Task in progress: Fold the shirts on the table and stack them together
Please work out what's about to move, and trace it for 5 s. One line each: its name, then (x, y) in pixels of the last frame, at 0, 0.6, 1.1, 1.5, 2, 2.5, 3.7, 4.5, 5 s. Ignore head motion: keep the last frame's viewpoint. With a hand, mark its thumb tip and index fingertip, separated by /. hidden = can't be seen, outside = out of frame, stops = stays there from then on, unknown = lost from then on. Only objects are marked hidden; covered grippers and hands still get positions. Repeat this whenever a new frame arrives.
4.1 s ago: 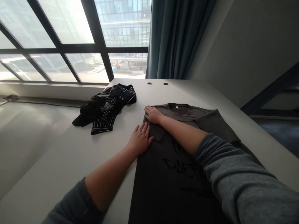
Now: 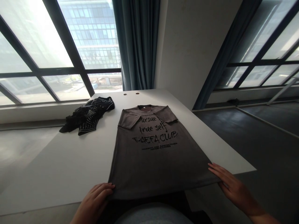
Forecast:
dark gray printed T-shirt: (156, 148) (157, 149) (156, 149) (156, 149) (157, 146) (153, 138) (149, 125) stops
left hand: (109, 197)/(112, 193) (109, 193)/(113, 190) (106, 194)/(112, 191) (107, 193)/(112, 193) (107, 184)/(111, 184) (109, 157)/(108, 160) (119, 109)/(117, 111) (121, 112)/(119, 113) (121, 115)/(116, 116)
right hand: (218, 179)/(208, 170) (218, 175)/(211, 169) (218, 176)/(213, 171) (218, 175)/(212, 171) (214, 163)/(210, 161) (201, 137)/(198, 139) (175, 105)/(174, 107) (169, 107)/(170, 107) (169, 111)/(171, 108)

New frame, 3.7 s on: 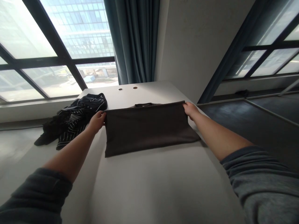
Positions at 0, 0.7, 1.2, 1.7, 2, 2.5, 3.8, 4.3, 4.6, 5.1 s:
dark gray printed T-shirt: (149, 128) (146, 128) (148, 127) (146, 126) (146, 126) (144, 129) (137, 158) stops
left hand: (108, 113)/(106, 115) (114, 114)/(112, 115) (113, 119)/(108, 120) (114, 139)/(109, 143) (111, 137)/(109, 141) (104, 144)/(102, 146) (81, 183)/(76, 184) (110, 144)/(105, 136) (110, 142)/(105, 134) (104, 133)/(101, 131)
right hand: (182, 104)/(180, 106) (173, 106)/(175, 105) (174, 111)/(176, 107) (183, 127)/(186, 123) (183, 126)/(183, 120) (182, 131)/(179, 128) (192, 163)/(187, 155) (159, 139)/(161, 129) (162, 133)/(166, 125) (170, 123)/(172, 122)

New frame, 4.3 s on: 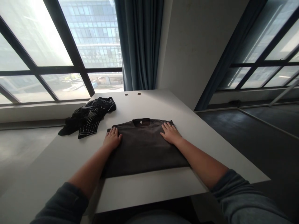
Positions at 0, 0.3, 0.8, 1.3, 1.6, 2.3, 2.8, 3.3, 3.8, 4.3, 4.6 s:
left hand: (121, 135)/(117, 130) (120, 134)/(116, 129) (115, 128)/(112, 127) (114, 127)/(111, 127) (119, 130)/(116, 126) (124, 147)/(123, 139) (109, 155)/(106, 148) (108, 156)/(106, 149) stops
right hand: (161, 133)/(163, 126) (164, 130)/(166, 124) (170, 122)/(171, 122) (170, 121)/(169, 122) (165, 124)/(165, 121) (160, 139)/(159, 132) (175, 143)/(173, 137) stops

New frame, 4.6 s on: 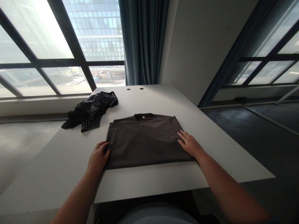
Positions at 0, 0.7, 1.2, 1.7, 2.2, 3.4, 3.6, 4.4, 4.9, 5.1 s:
left hand: (109, 149)/(109, 143) (107, 147)/(107, 142) (108, 148)/(108, 143) (106, 151)/(102, 146) (104, 160)/(101, 161) (104, 160)/(103, 158) (104, 159)/(103, 156) (107, 160)/(106, 162) stops
right hand: (179, 140)/(177, 133) (179, 140)/(177, 133) (179, 140)/(177, 133) (178, 139)/(175, 132) (138, 140)/(135, 136) (112, 128)/(113, 130) (114, 127)/(114, 128) (119, 126)/(118, 128) stops

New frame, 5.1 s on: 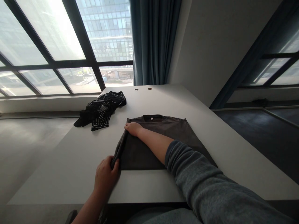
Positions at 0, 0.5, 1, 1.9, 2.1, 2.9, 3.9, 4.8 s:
dark gray printed T-shirt: (156, 144) (157, 144) (161, 143) (174, 137) (174, 138) (175, 140) (158, 145) (153, 145)
left hand: (117, 160)/(115, 160) (117, 161)/(116, 162) (133, 154)/(133, 155) (205, 158)/(201, 156) (208, 160)/(206, 160) (209, 167)/(210, 166) (116, 165)/(116, 167) (119, 137)/(115, 134)

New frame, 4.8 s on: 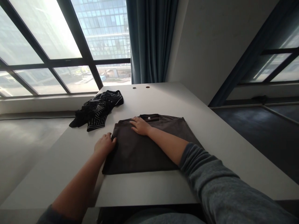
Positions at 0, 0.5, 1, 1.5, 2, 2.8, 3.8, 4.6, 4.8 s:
dark gray printed T-shirt: (149, 145) (152, 146) (152, 147) (152, 147) (153, 148) (152, 139) stops
left hand: (115, 137)/(110, 134) (121, 126)/(118, 122) (120, 126)/(119, 120) (118, 126)/(117, 125) (119, 130)/(118, 130) (117, 116)/(117, 116) (141, 146)/(143, 138) (120, 150)/(122, 141) (114, 150)/(111, 141)
right hand: (131, 128)/(130, 122) (175, 121)/(173, 118) (176, 121)/(175, 120) (179, 122)/(177, 120) (184, 123)/(182, 121) (183, 112)/(182, 113) (169, 141)/(166, 132) (179, 145)/(176, 134) (178, 147)/(174, 137)

